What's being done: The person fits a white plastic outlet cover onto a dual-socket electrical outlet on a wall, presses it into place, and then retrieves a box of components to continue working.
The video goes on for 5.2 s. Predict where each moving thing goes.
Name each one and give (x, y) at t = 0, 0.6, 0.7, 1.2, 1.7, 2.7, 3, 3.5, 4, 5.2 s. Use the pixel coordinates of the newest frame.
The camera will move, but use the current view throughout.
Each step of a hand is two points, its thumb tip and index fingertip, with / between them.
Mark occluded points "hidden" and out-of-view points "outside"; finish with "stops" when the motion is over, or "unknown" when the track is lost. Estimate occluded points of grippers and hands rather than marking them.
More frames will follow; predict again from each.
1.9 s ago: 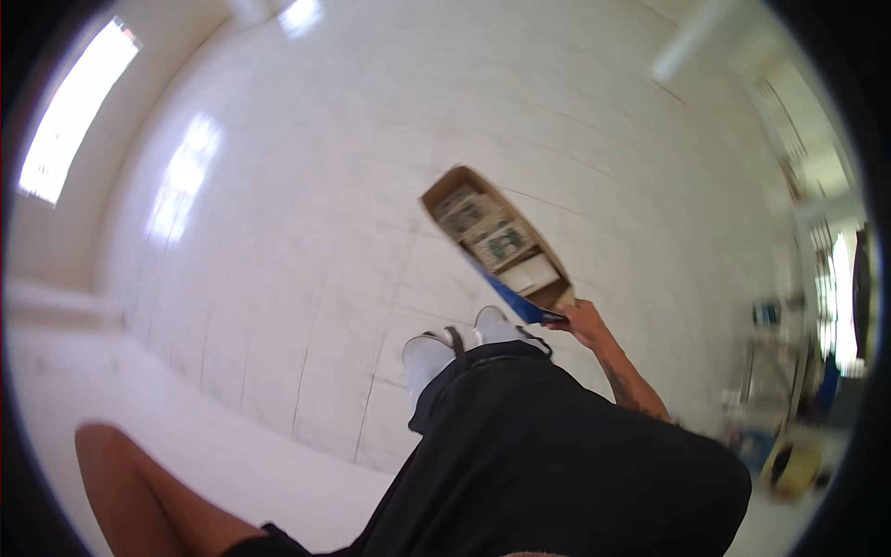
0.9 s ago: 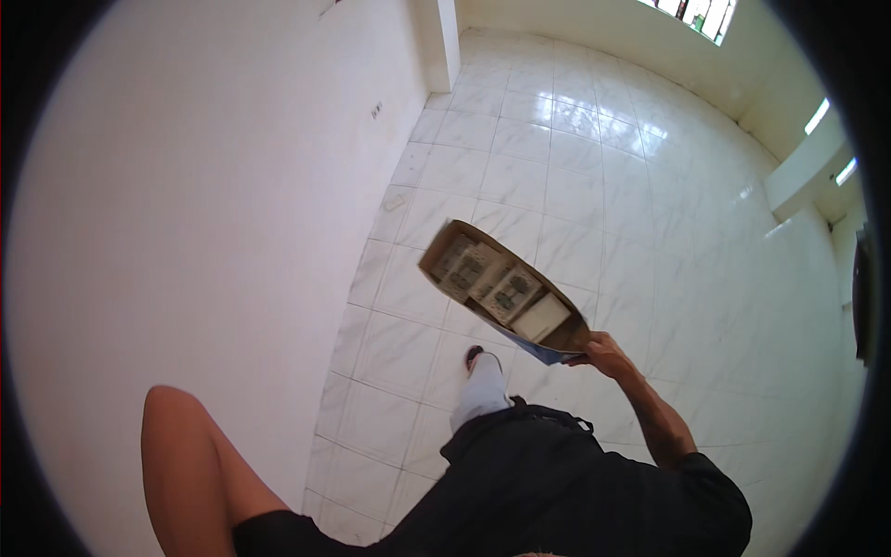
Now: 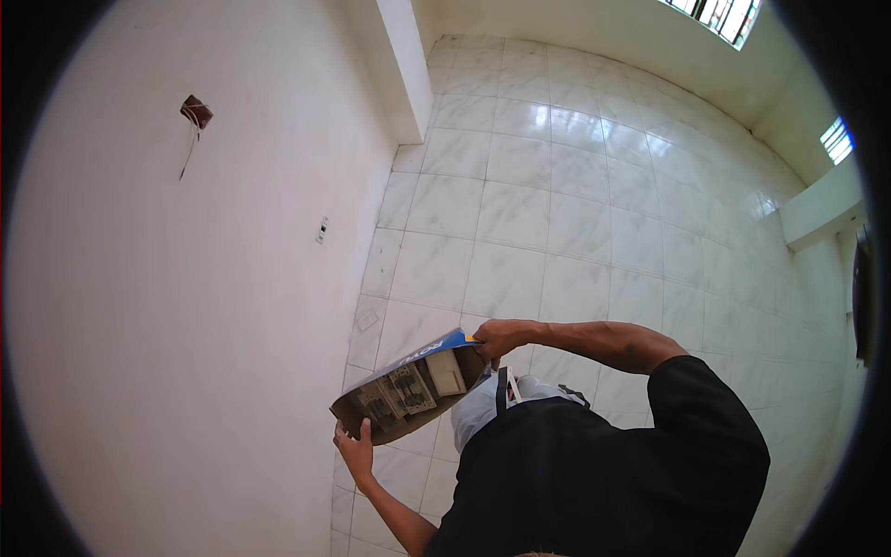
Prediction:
cardboard box of electrical components: (409, 390) (395, 402) (398, 400) (413, 392) (410, 401) (407, 393) stops
white plastic outlet cover: hidden hidden hidden hidden hidden (315, 340) (285, 334) (251, 283) (226, 273) (238, 259)
left hand: (361, 423)/(335, 421) (359, 454)/(353, 452) (371, 459)/(366, 456) (402, 454)/(397, 453) (396, 462)/(390, 462) (299, 365)/(305, 359) (262, 368)/(268, 361) (223, 323)/(225, 314) (220, 305)/(206, 304) (228, 293)/(226, 297)
right hand: (482, 354)/(483, 357) (443, 328)/(461, 329) (437, 320)/(454, 322) (434, 315)/(448, 307) (442, 333)/(448, 319) (317, 305)/(331, 308) (300, 296)/(301, 309) (281, 248)/(265, 258) (209, 218)/(232, 239) (263, 224)/(261, 224)

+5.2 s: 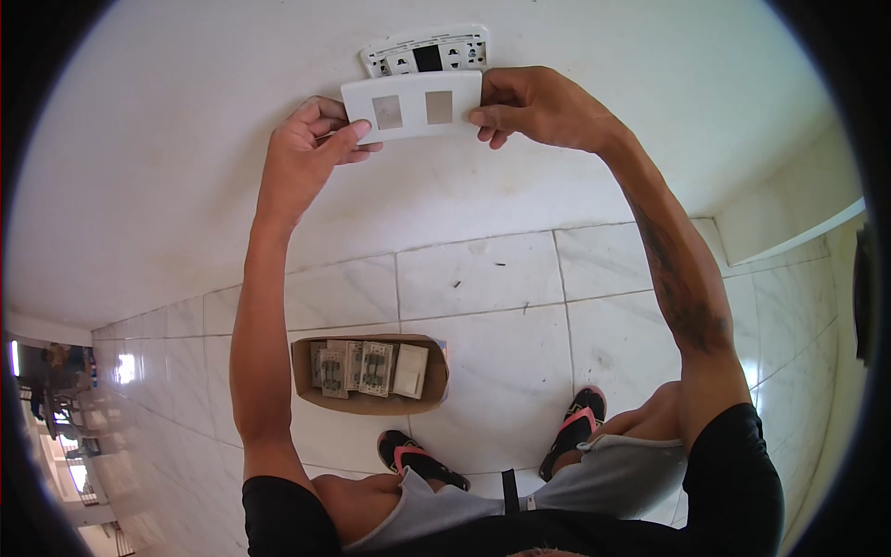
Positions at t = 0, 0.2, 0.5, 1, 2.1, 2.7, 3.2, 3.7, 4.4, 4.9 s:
white plastic outlet cover: (414, 109) (436, 100) (429, 70) (429, 65) (429, 59) (430, 61) (430, 59) (428, 60) (424, 63) (420, 64)
left hand: (362, 119)/(360, 119) (383, 115)/(372, 122) (378, 91)/(363, 100) (377, 79)/(358, 95) (389, 85)/(373, 109) (387, 98)/(356, 119) (413, 99)/(380, 132) (413, 94)/(382, 125) (403, 95)/(409, 40) (403, 99)/(410, 44)
right hand: (477, 117)/(477, 115) (496, 90)/(502, 95) (492, 58)/(509, 68) (485, 46)/(511, 65) (493, 59)/(515, 73) (494, 63)/(518, 77) (477, 86)/(510, 93) (482, 63)/(504, 72) (439, 94)/(482, 105) (406, 56)/(400, 98)

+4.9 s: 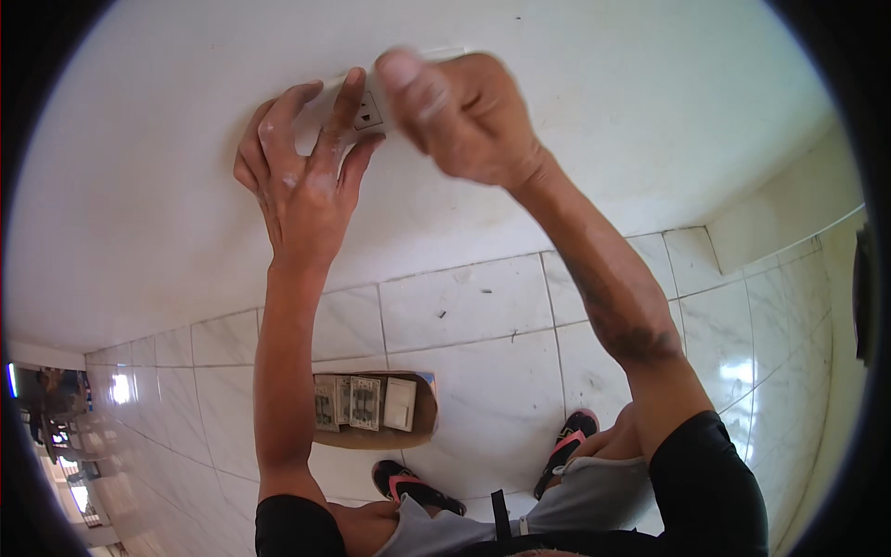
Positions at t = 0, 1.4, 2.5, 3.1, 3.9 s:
white plastic outlet cover: (386, 100) (392, 101) (445, 84) (453, 98) (427, 106)
left hand: (369, 140)/(371, 79) (365, 140)/(353, 79) (388, 141)/(381, 162) (388, 141)/(362, 189) (382, 138)/(364, 180)
right hand: (354, 117)/(356, 162) (444, 75)/(485, 89) (497, 107)/(522, 106) (511, 112)/(531, 112) (478, 98)/(493, 111)

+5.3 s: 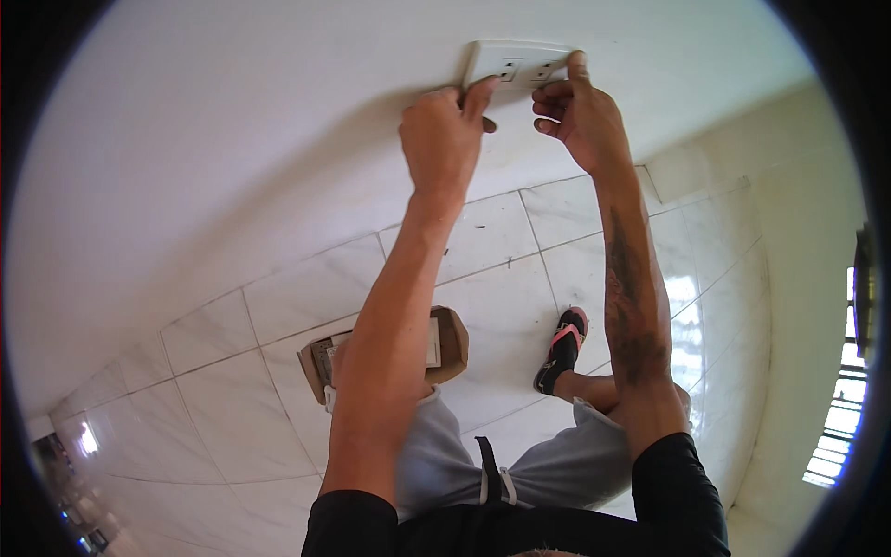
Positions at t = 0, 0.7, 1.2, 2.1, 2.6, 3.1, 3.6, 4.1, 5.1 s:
white plastic outlet cover: (522, 68) (513, 86) (500, 122) (512, 77) (508, 67) (505, 69) (509, 72) (508, 74) (503, 68)
left hand: (496, 83)/(478, 117) (466, 106)/(440, 111) (432, 129)/(431, 112) (456, 97)/(438, 99) stops
right hand: (576, 54)/(547, 91) (529, 103)/(548, 107) (521, 122)/(556, 112) (537, 89)/(555, 86) (538, 87)/(552, 84) (539, 87)/(543, 88) stops

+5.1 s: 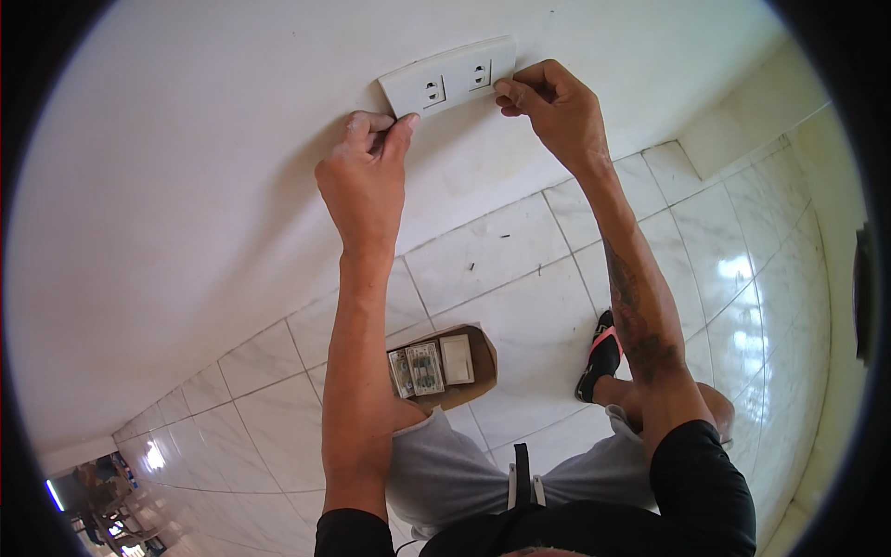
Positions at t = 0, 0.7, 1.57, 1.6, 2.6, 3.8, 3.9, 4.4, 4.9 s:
left hand: (408, 122)/(394, 134) (415, 124)/(398, 139) (411, 124)/(397, 140) (411, 123)/(396, 142) (414, 125)/(392, 149) (416, 117)/(396, 144) (416, 117)/(396, 145) (421, 125)/(397, 150) (421, 114)/(402, 151)
right hand: (503, 83)/(511, 89) (507, 83)/(514, 87) (508, 83)/(510, 89) (507, 84)/(509, 92) (503, 87)/(512, 88) (497, 74)/(503, 79) (496, 82)/(504, 84) (500, 91)/(506, 93) (463, 97)/(504, 97)

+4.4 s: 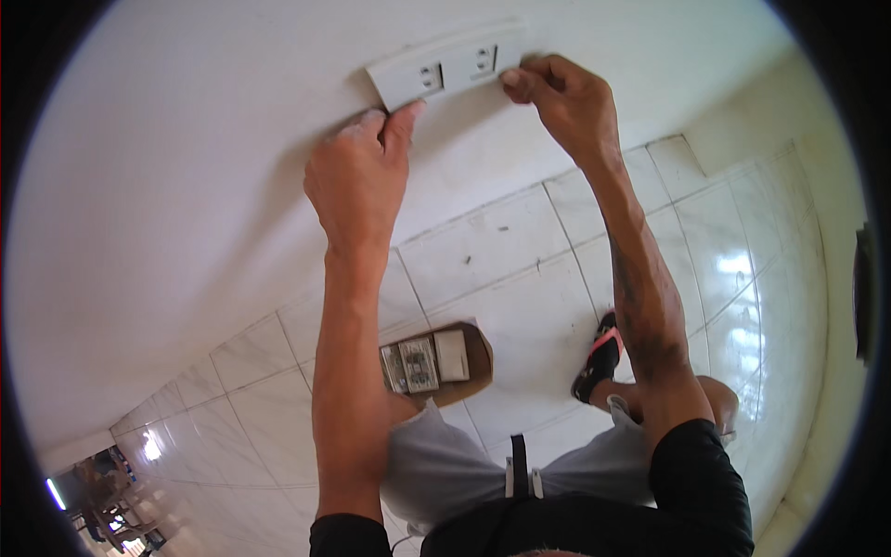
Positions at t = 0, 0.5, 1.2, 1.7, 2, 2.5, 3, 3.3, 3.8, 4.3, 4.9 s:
white plastic outlet cover: (454, 67) (448, 58) (446, 58) (461, 74) (502, 91) (473, 103) (473, 101) (475, 75) (455, 58) (460, 64) (463, 74)
left hand: (415, 108)/(389, 136) (415, 96)/(394, 137) (393, 93)/(365, 94) (407, 109)/(388, 75) (433, 134)/(432, 117) (405, 150)/(407, 139) (398, 137)/(383, 120) (399, 116)/(388, 108) (394, 104)/(383, 103) (395, 108)/(386, 106) (398, 110)/(388, 112)
right hand: (503, 73)/(509, 76) (463, 79)/(507, 80) (486, 76)/(513, 76) (500, 83)/(512, 75) (535, 90)/(540, 69) (529, 97)/(518, 67) (517, 97)/(511, 73) (515, 82)/(518, 71) (507, 68)/(516, 65) (502, 73)/(513, 71) (496, 79)/(514, 74)

